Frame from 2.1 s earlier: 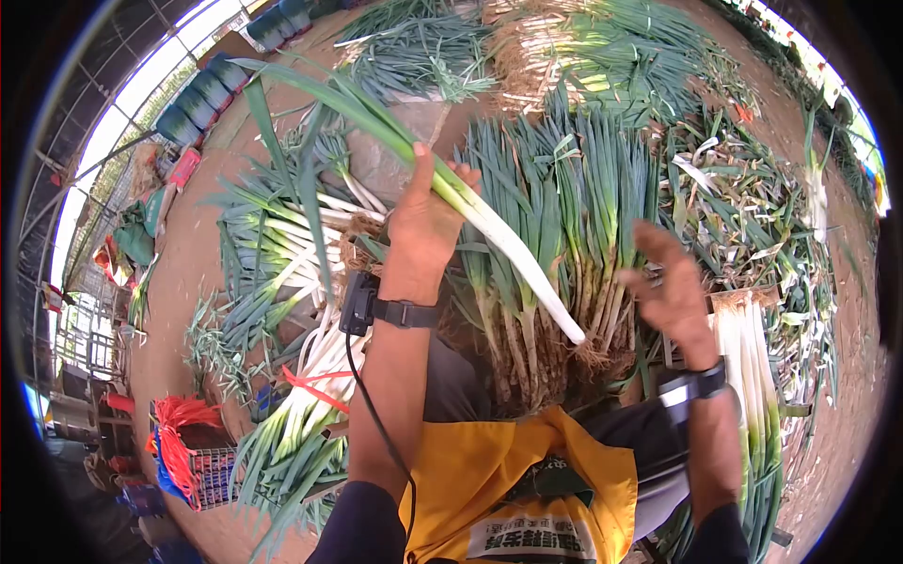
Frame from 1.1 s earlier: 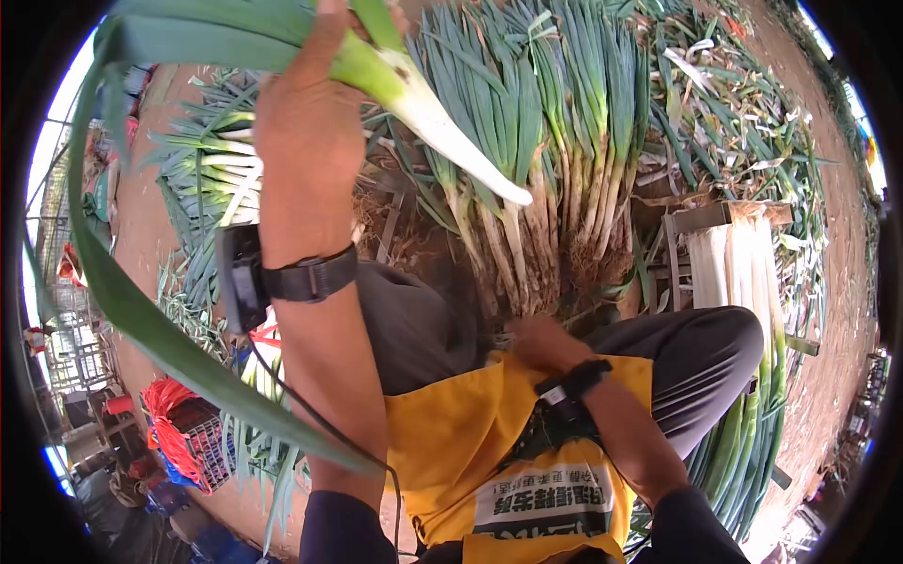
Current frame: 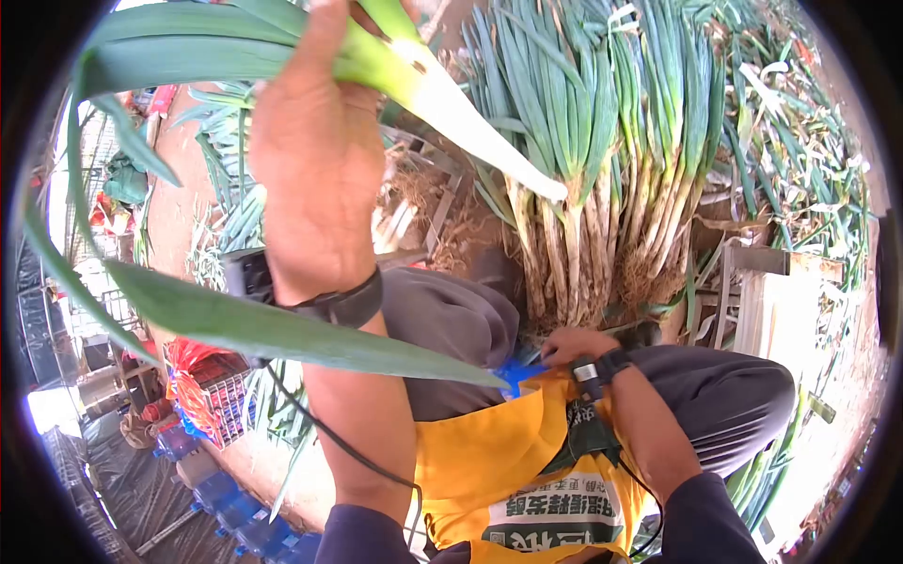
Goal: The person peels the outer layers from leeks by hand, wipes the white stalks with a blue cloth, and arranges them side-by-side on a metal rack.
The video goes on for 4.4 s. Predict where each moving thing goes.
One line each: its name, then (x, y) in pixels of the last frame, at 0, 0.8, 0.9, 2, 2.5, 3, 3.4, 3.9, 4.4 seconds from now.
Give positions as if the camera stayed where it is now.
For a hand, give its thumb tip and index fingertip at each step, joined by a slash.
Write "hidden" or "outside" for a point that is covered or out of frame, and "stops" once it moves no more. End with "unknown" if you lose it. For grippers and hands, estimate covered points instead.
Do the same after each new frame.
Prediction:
leek with long drooping leaves: (395, 70) (548, 141) (548, 144) (516, 109) (358, 74) (401, 86) (427, 97) (349, 106) (373, 94)
blue cloth: (516, 372) (550, 226) (550, 258) (610, 231) hidden hidden hidden hidden hidden
left hand: outside (535, 13)/(547, 9) (548, 2)/outside outside (223, 53)/(277, 19) (278, 37)/(314, 17) (315, 44)/(345, 29) (247, 62)/(288, 37) (289, 65)/(328, 37)
right hand: (548, 368)/(549, 361) (585, 175)/(584, 149) (596, 197)/(591, 163) (546, 240)/(583, 198) (544, 381)/(548, 371) (631, 253)/(660, 227) (641, 263)/(650, 260) (653, 364)/(655, 345) (667, 317)/(678, 298)

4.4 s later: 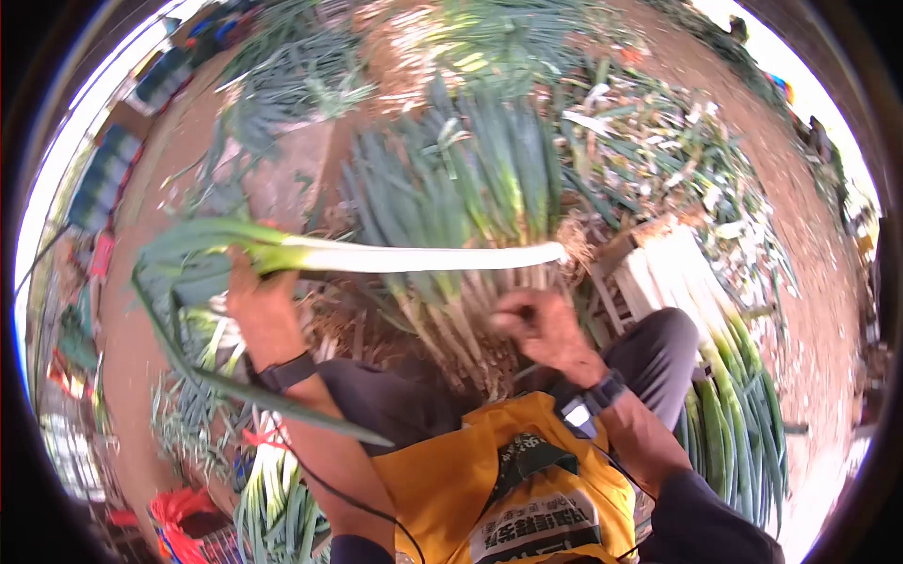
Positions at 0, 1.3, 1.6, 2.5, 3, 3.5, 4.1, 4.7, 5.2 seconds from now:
leek with long drooping leaves: (282, 252) hidden (745, 349) (733, 325) (733, 325) (733, 325) (733, 325) hidden hidden
leek with straight fanned leaves: hidden hidden hidden hidden hidden hidden (420, 272) (373, 276) (322, 184)
left hand: (236, 239)/(252, 221) (533, 227)/(549, 248) (534, 234)/(543, 253) (686, 294)/(687, 269) (679, 303)/(686, 276) (570, 249)/(559, 244) (370, 175)/(399, 186) (316, 183)/(349, 194) (320, 182)/(347, 174)

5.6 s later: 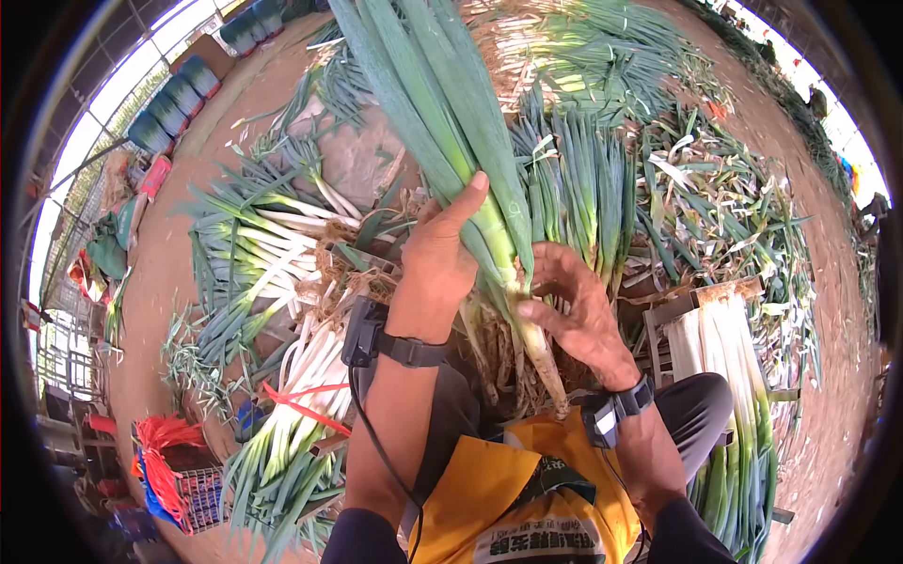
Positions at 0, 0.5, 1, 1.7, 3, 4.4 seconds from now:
leek with straight fanned leaves: (499, 254) (493, 255) (440, 228) (338, 230) (450, 219) (466, 249)
long green outer leek leaf: hidden (510, 192) (471, 391) (702, 230) (625, 206) (625, 206)
left hand: (476, 178)/(485, 171) (485, 183)/(487, 173) (399, 162)/(402, 158) (247, 212)/(284, 181) (368, 171)/(434, 145) (458, 177)/(468, 151)
right hand: (520, 312)/(533, 261) (504, 289)/(528, 281) (547, 419)/(544, 403) (776, 221)/(779, 216) (553, 248)/(536, 277) (478, 281)/(488, 248)

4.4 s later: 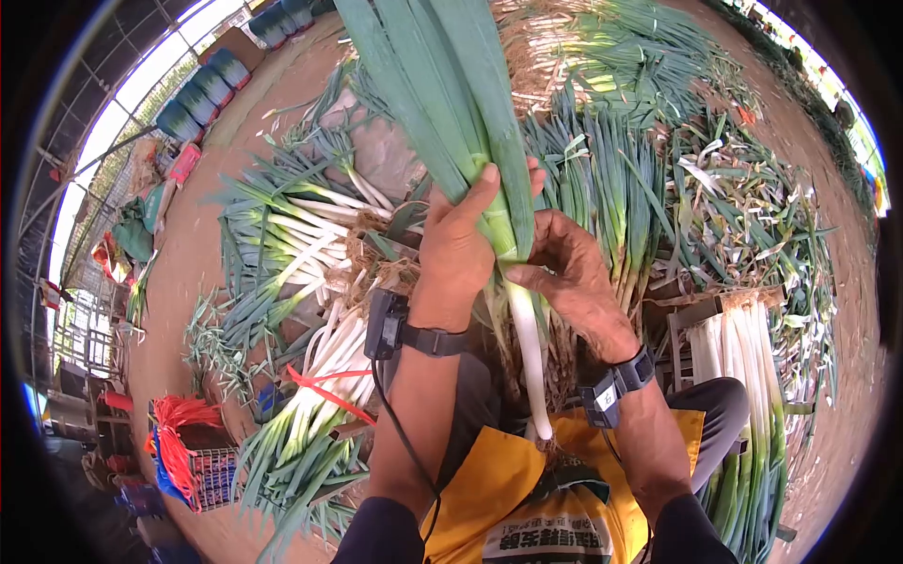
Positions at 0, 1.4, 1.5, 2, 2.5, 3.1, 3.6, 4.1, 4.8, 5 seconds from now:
leek with straight fanned leaves: (501, 237) (511, 238) (515, 242) (510, 244) (510, 251) (405, 222) (460, 226) (471, 240) (475, 245) (457, 241)
curled white-green strip of leek skin: hidden hidden hidden hidden (553, 300) (541, 290) (531, 281) (527, 288) (530, 306) (619, 298)
left hand: (495, 168)/(504, 145) (496, 160)/(512, 151) (497, 160)/(513, 152) (499, 163)/(515, 147) (451, 166)/(518, 154) (324, 173)/(359, 146) (401, 156)/(422, 156) (431, 159)/(441, 177) (447, 163)/(445, 189) (429, 164)/(426, 192)
right hand: (510, 271)/(520, 239) (594, 321)/(593, 292) (554, 324)/(550, 300) (551, 318)/(545, 310) (550, 323)/(541, 309) (600, 422)/(605, 418) (533, 320)/(549, 287) (526, 303)/(534, 280) (533, 309)/(536, 298) (576, 318)/(579, 317)

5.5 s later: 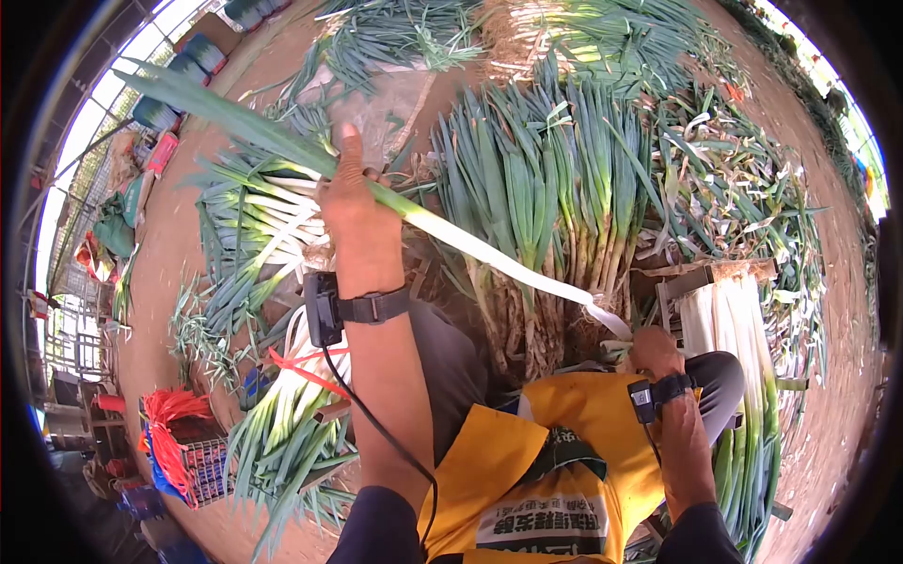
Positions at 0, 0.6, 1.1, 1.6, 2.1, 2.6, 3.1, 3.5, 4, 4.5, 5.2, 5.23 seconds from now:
leek with straight fanned leaves: (399, 206) (396, 206) (426, 185) (433, 190) (441, 195) (442, 195) (448, 195) (443, 196) (450, 198) (452, 197) (471, 200) (472, 201)
curled white-green strip of leek skin: (612, 323) (565, 281) (567, 301) (576, 298) (570, 285) (559, 281) (569, 283) (573, 275) (550, 297) (573, 284) (540, 302) (539, 301)
left hand: (345, 126)/(351, 158) (339, 125)/(348, 154) (365, 117)/(390, 120) (374, 117)/(407, 113) (379, 116)/(415, 121) (381, 120)/(420, 133) (385, 122)/(427, 133) (382, 122)/(421, 132) (389, 121)/(431, 133) (397, 121)/(439, 131) (415, 124)/(456, 129) (416, 124)/(457, 129)
right hand: (632, 353)/(638, 344) (558, 299)/(571, 272) (554, 324)/(554, 302) (552, 307)/(562, 290) (544, 295)/(548, 278) (544, 291)/(549, 283) (548, 289)/(553, 279) (554, 291)/(561, 280) (561, 304)/(553, 286) (560, 298)/(559, 288) (556, 306)/(550, 288) (555, 307)/(551, 289)

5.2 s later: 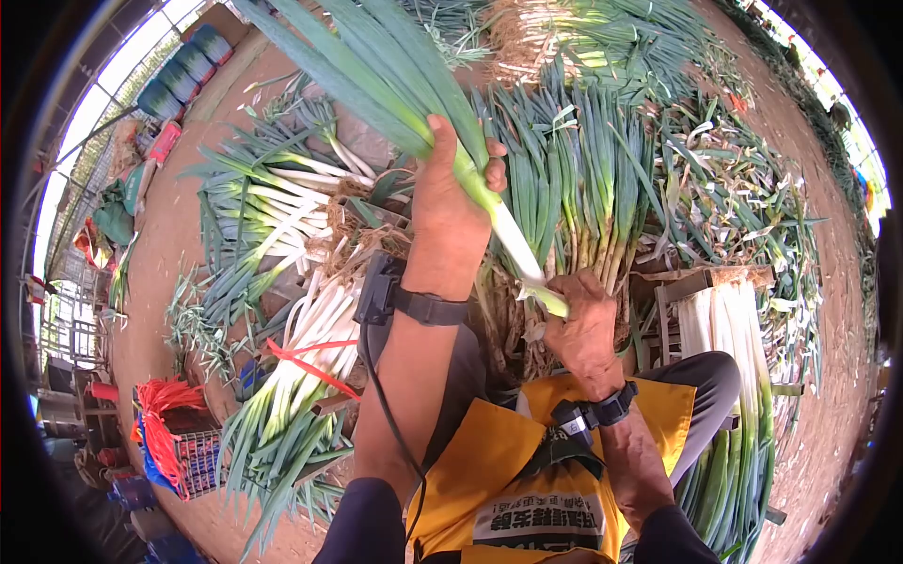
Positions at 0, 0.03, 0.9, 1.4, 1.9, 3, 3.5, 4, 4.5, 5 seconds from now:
leek with straight fanned leaves: (483, 193) (483, 193) (442, 183) (397, 176) (407, 180) (407, 182) (533, 167) (871, 342) (764, 447) (731, 436)
curled white-green strip of leek skin: (545, 298) (543, 296) (570, 322) (596, 344) (593, 356) hidden hidden hidden hidden hidden
left hand: (431, 116)/(470, 123) (433, 116)/(471, 124) (381, 108)/(421, 116) (333, 124)/(369, 120) (336, 127)/(375, 127) (327, 118)/(378, 118) (481, 117)/(529, 113) (676, 241)/(667, 251) (675, 283)/(660, 288) (665, 303)/(653, 305)
right hand: (560, 301)/(555, 284) (559, 302)/(555, 285) (588, 341)/(586, 328) (584, 302)/(612, 265) (611, 313)/(616, 307) (569, 339)/(579, 326) (570, 231)/(570, 191) unknown

